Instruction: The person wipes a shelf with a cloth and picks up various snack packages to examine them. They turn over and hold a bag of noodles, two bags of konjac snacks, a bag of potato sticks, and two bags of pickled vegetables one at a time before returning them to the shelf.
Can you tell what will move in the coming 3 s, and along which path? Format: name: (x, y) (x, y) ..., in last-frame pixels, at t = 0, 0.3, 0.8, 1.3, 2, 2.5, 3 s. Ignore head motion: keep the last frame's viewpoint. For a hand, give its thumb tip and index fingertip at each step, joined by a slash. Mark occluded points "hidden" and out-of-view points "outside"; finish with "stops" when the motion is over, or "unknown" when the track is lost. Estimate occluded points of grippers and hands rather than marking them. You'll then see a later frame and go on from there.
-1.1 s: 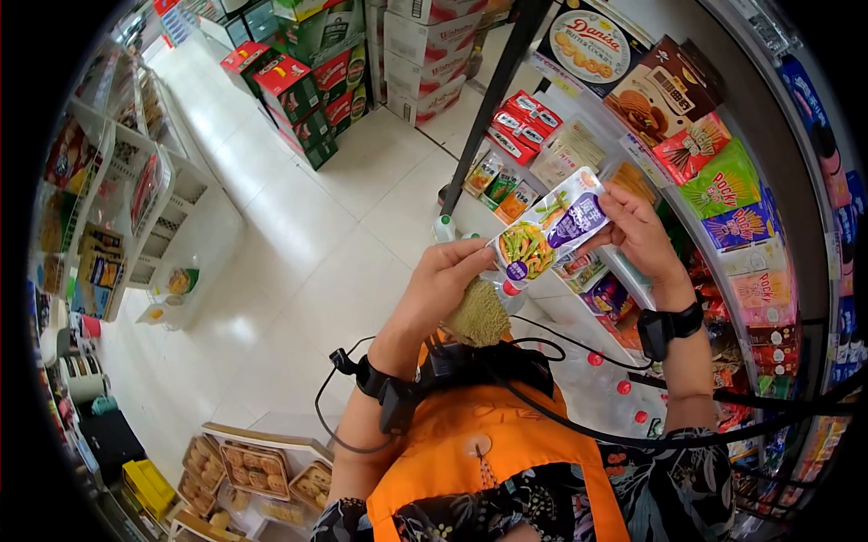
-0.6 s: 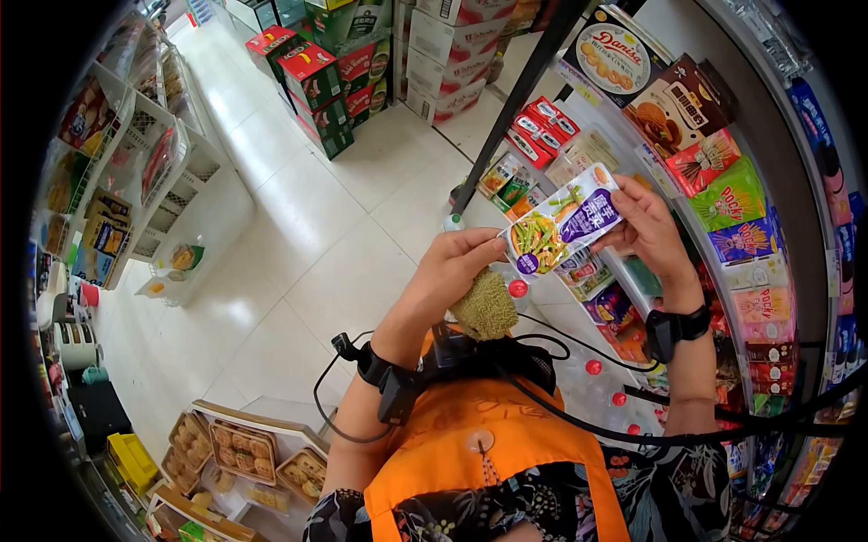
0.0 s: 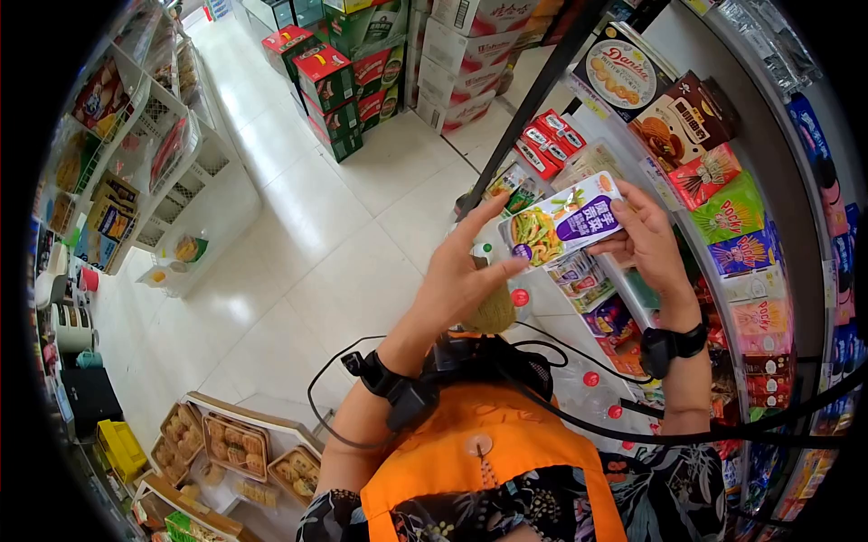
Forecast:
white and purple snack pouch: (562, 222) (558, 226) (564, 216) (561, 219) (561, 225) (571, 224) (595, 269)
olive green cloth: (491, 308) (494, 321) (490, 320) (490, 324) (495, 336) (496, 330) (463, 295)
left hand: (521, 265)/(509, 207) (534, 287)/(509, 204) (504, 267)/(513, 271) (509, 271)/(520, 270) (518, 280)/(525, 274) (512, 276)/(517, 264) (468, 241)/(466, 231)
right hand: (617, 200)/(601, 183) (614, 204)/(598, 183) (616, 186)/(599, 161) (608, 176)/(591, 150) (606, 177)/(588, 155) (611, 193)/(591, 171) (595, 273)/(592, 268)

